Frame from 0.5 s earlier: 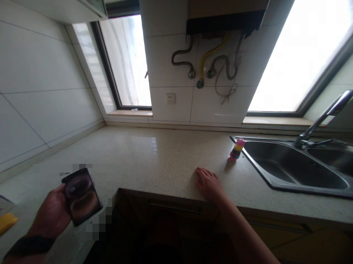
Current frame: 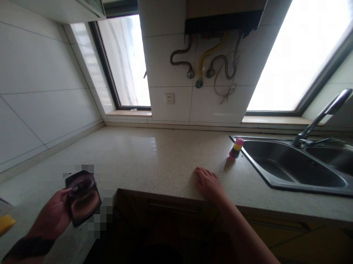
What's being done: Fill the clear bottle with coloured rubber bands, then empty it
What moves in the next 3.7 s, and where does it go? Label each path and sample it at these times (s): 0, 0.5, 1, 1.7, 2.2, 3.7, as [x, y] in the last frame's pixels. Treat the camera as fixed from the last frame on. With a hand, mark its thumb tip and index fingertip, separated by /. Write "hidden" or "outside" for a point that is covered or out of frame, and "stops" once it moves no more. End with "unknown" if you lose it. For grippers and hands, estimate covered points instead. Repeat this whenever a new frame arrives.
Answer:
black smartphone: [83, 197] [86, 194] [90, 185] [91, 186] [95, 187] [96, 195]
left hand: [77, 193]/[81, 182] [82, 191]/[83, 185] [92, 192]/[93, 176] [98, 190]/[92, 175] [92, 186]/[91, 176] [107, 188]/[102, 180]

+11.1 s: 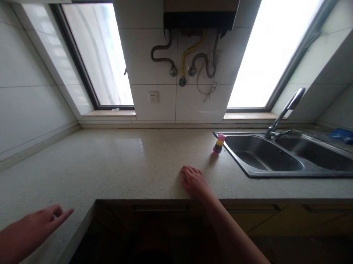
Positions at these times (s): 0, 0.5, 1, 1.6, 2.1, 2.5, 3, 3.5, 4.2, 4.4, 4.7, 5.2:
right hand: [184, 178]/[181, 171] [184, 178]/[181, 171] [184, 177]/[181, 170] [183, 178]/[181, 171] [181, 174]/[184, 166] [181, 172]/[185, 162] [181, 171]/[184, 162] [180, 171]/[184, 162] [181, 170]/[185, 161] [181, 170]/[185, 161] [182, 167]/[188, 158] unknown

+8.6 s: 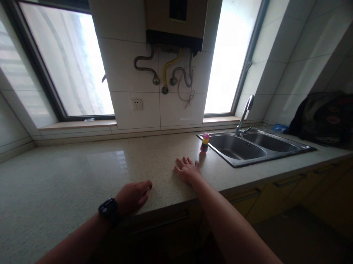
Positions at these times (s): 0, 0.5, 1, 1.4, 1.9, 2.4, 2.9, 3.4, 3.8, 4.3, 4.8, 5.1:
clear bottle of coloured rubber bands with pink cap: [205, 143] [205, 143] [205, 143] [190, 144] [156, 162] [147, 167] [152, 171] [151, 169] [149, 166] stops
left hand: [148, 191]/[150, 191] [147, 191]/[150, 191] [148, 191]/[150, 191] [148, 190]/[150, 191] [149, 181]/[148, 173] [150, 181]/[150, 175] [149, 179]/[148, 173] [145, 175]/[146, 170] [139, 168]/[143, 172] stops
right hand: [175, 167]/[178, 159] [179, 160]/[180, 156] [202, 144]/[213, 145] [187, 148]/[190, 145] [153, 171]/[154, 164] [151, 165]/[149, 161] [159, 158]/[162, 164] [159, 161]/[159, 164] [158, 165]/[159, 160] [160, 164]/[158, 158] [160, 162]/[158, 160] [162, 164]/[161, 158]

